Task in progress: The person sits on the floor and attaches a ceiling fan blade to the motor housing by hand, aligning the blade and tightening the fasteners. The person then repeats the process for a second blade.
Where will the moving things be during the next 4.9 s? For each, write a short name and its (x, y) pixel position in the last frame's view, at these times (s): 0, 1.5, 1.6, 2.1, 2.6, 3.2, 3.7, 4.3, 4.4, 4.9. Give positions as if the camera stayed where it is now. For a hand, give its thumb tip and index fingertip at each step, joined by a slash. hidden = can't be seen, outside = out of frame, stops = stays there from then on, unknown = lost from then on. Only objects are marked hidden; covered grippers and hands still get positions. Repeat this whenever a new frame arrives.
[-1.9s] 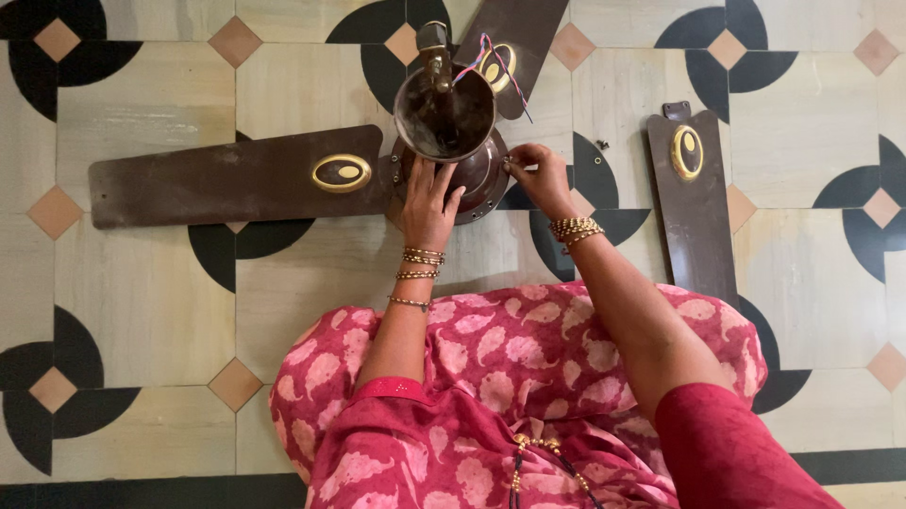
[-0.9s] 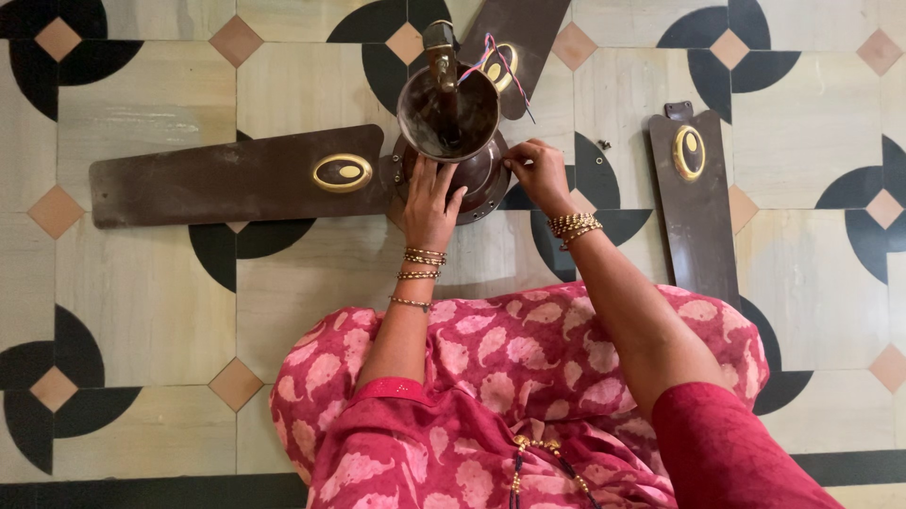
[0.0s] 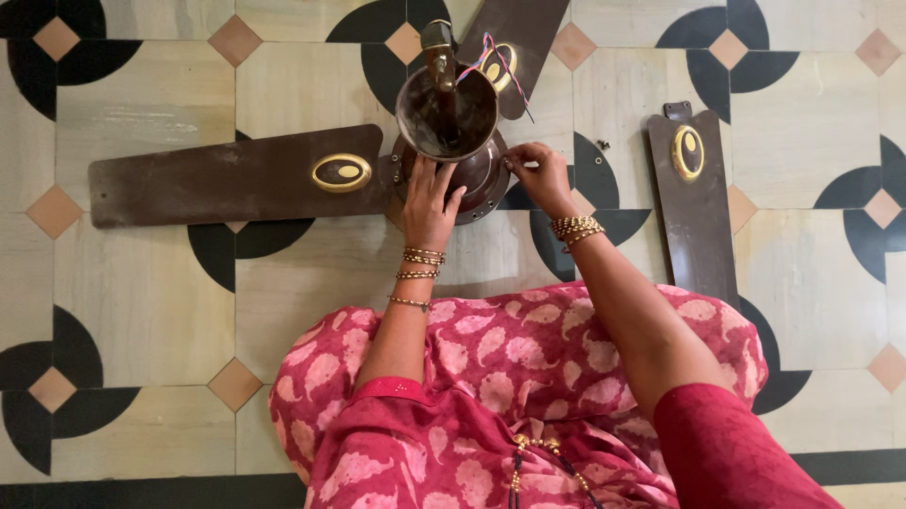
left hand: (462, 188)/(453, 154) (463, 188)/(454, 153) (463, 188)/(454, 153) (462, 188)/(453, 154) (464, 189)/(453, 154) (463, 190)/(454, 157) (413, 111)/(388, 83) (438, 2)/(420, 8) outside/(420, 9) (411, 0)/(414, 11)

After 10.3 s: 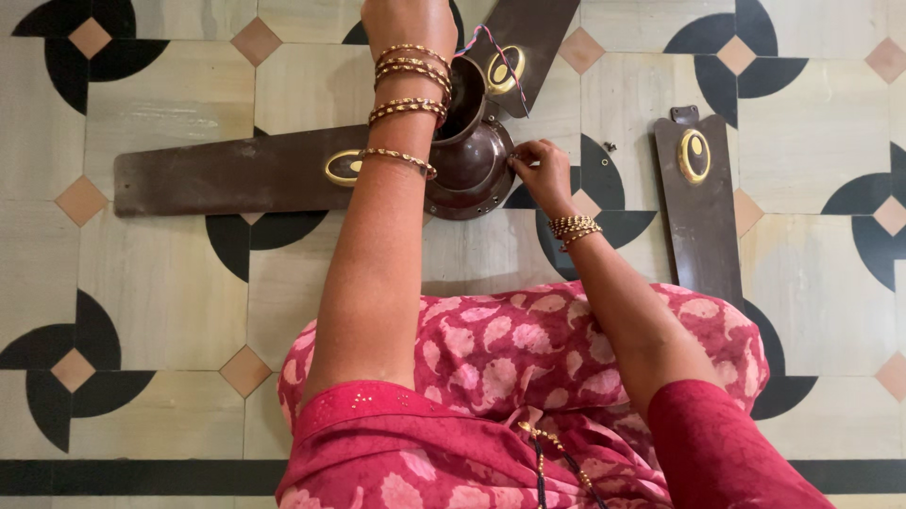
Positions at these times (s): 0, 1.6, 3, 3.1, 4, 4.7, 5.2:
left hand: outside/(427, 8) outside/(433, 6) (435, 8)/(440, 17) stops

